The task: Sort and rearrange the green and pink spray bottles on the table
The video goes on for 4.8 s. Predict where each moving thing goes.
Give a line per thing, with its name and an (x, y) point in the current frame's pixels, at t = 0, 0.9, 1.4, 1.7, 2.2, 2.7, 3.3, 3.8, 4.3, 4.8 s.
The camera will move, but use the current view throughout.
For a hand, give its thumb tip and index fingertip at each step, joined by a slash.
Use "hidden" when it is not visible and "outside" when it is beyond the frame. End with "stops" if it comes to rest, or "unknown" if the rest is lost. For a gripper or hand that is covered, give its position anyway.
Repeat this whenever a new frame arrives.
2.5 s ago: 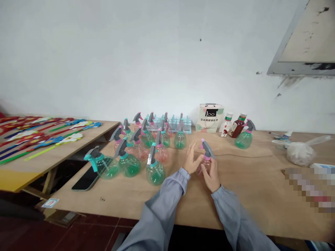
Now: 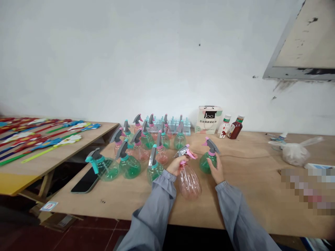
pink spray bottle with grey head: (188, 177) (187, 176) (187, 174) (186, 177) (180, 150) (181, 152) (181, 155) stops
green spray bottle with pink collar: (209, 160) (209, 160) (208, 160) (209, 159) (209, 160) (209, 160) (204, 165) (204, 169) (205, 171) (205, 172)
left hand: (188, 160)/(192, 156) (188, 159)/(192, 156) (187, 158)/(189, 155) (185, 159)/(186, 157) (186, 146)/(184, 140) (190, 149)/(180, 142) (187, 162)/(172, 151) (187, 162)/(175, 151) stops
right hand: (208, 159)/(211, 153) (208, 159)/(211, 153) (208, 159)/(212, 153) (208, 159)/(212, 153) (208, 159)/(212, 153) (207, 156)/(213, 146) (206, 148)/(201, 145) (204, 152)/(200, 150) (206, 153)/(201, 152) (208, 153)/(204, 149)

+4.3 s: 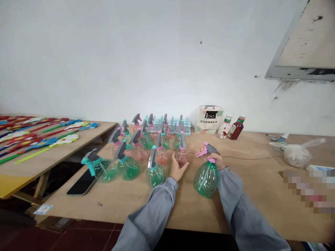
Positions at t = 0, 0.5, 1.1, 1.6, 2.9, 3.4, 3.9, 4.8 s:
pink spray bottle with grey head: (182, 155) (182, 156) (182, 156) (182, 156) (182, 158) (183, 157) (198, 165) (203, 168)
green spray bottle with pink collar: (207, 175) (207, 175) (205, 174) (218, 158) (247, 143) stops
left hand: (187, 163)/(174, 152) (188, 163)/(175, 152) (188, 164)/(175, 152) (188, 164)/(176, 152) (188, 165)/(177, 153) (189, 165)/(178, 153) (202, 177)/(185, 157) (189, 147)/(179, 139)
right hand: (207, 155)/(202, 153) (209, 155)/(204, 150) (207, 157)/(203, 152) (216, 147)/(214, 142) (241, 147)/(250, 146) (241, 144)/(255, 143) (192, 161)/(197, 146) (201, 159)/(198, 156)

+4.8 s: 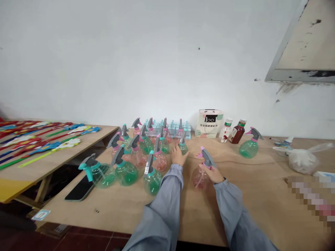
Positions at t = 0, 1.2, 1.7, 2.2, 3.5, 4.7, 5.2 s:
pink spray bottle with grey head: (202, 174) (193, 181) (194, 182) (194, 179) hidden (268, 158) (266, 157)
green spray bottle with teal collar: (182, 148) (178, 160) stops
left hand: (189, 152)/(179, 143) (183, 163)/(174, 154) stops
right hand: (200, 165)/(197, 162) (191, 160)/(187, 159) stops

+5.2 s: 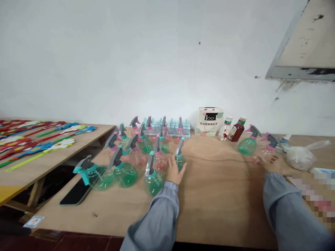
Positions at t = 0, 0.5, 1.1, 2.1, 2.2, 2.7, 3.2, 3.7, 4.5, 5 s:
green spray bottle with teal collar: (178, 159) (179, 159) (199, 170) (205, 170) (205, 170) (204, 177) (197, 170) (199, 171) (199, 173) (199, 174)
pink spray bottle with grey head: (180, 132) (180, 132) (180, 132) (186, 144) (186, 148) (180, 166) stops
left hand: (184, 163)/(174, 153) (185, 164)/(175, 153) (196, 170)/(193, 158) (190, 145)/(179, 140) (192, 149)/(179, 143) (187, 172)/(177, 160) (184, 174)/(174, 162) stops

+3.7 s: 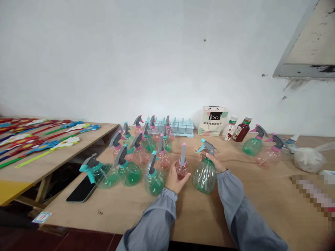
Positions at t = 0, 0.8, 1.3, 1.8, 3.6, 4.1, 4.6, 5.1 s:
green spray bottle with teal collar: (204, 172) (205, 173) (205, 175) (206, 174) hidden hidden (290, 173) (290, 173)
pink spray bottle with grey head: (182, 168) (182, 168) (182, 168) (182, 168) (183, 169) (183, 168) (183, 168) (191, 174)
left hand: (188, 174)/(177, 161) (188, 174)/(178, 161) (189, 174)/(177, 161) (189, 174)/(178, 161) (188, 175)/(178, 161) (188, 175)/(178, 161) (189, 175)/(178, 161) (196, 181)/(186, 165)
right hand: (205, 153)/(199, 150) (204, 156)/(202, 155) (204, 158)/(201, 157) (206, 156)/(203, 152) unknown

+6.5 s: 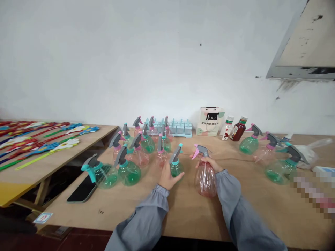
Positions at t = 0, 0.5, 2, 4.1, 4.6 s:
right hand: (201, 159)/(193, 152) (200, 158)/(195, 154) (196, 157)/(195, 159) unknown

